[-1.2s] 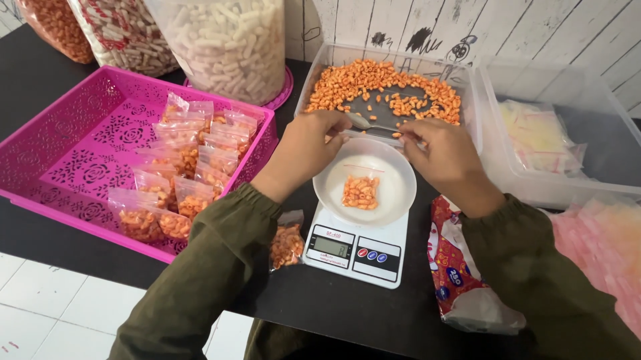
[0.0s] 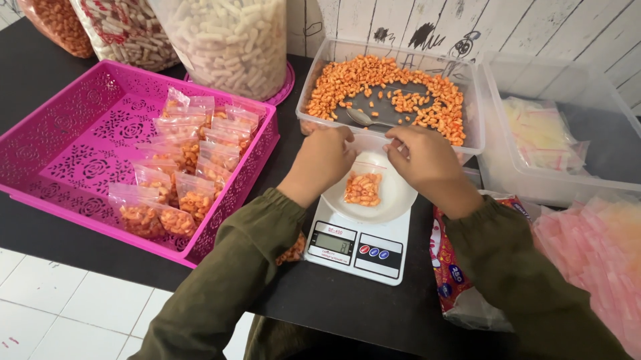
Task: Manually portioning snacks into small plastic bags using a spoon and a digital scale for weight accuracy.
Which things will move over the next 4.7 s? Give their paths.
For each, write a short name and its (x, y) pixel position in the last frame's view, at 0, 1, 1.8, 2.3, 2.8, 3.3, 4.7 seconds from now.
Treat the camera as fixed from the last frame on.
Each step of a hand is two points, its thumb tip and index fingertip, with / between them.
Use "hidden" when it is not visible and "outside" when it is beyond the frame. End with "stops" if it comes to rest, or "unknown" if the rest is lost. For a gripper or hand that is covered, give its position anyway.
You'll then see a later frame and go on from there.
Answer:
small clear bag of orange snacks: (363, 186) (368, 190) (379, 128) (364, 115) (345, 113) (265, 127) (158, 123)
left hand: (351, 152)/(350, 142) (369, 160)/(355, 150) (375, 106)/(379, 94) (358, 94)/(360, 84) (346, 97)/(346, 88) (260, 104)/(261, 97) (151, 106)/(153, 99)
right hand: (389, 148)/(384, 137) (374, 164)/(381, 147) (394, 116)/(392, 104) (378, 103)/(378, 97) (353, 102)/(353, 95) (287, 107)/(286, 105) (164, 106)/(168, 106)

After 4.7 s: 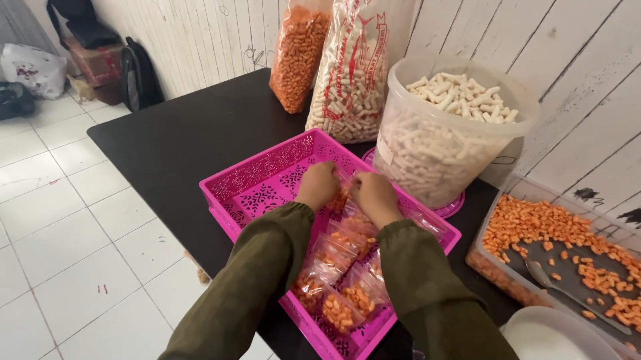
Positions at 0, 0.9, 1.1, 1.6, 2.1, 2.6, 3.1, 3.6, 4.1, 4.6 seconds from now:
small clear bag of orange snacks: (339, 197) (346, 216) (346, 216) (346, 216) (346, 216) hidden hidden hidden hidden hidden
small clear bag of orange snacks: outside outside outside outside outside (370, 239) (325, 197) (330, 196) hidden hidden
left hand: (335, 178)/(337, 171) (434, 340)/(437, 312) outside/(425, 345) outside/(424, 344) outside/(444, 353) (358, 211)/(361, 204) (319, 178)/(320, 175) (318, 184)/(316, 176) (341, 185)/(340, 175) (555, 256)/(556, 248)
right hand: (351, 186)/(351, 185) (475, 344)/(465, 327) (461, 357)/(450, 344) outside/(431, 350) outside (389, 220)/(386, 216) (331, 186)/(336, 192) (341, 185)/(343, 185) (395, 205)/(393, 202) outside

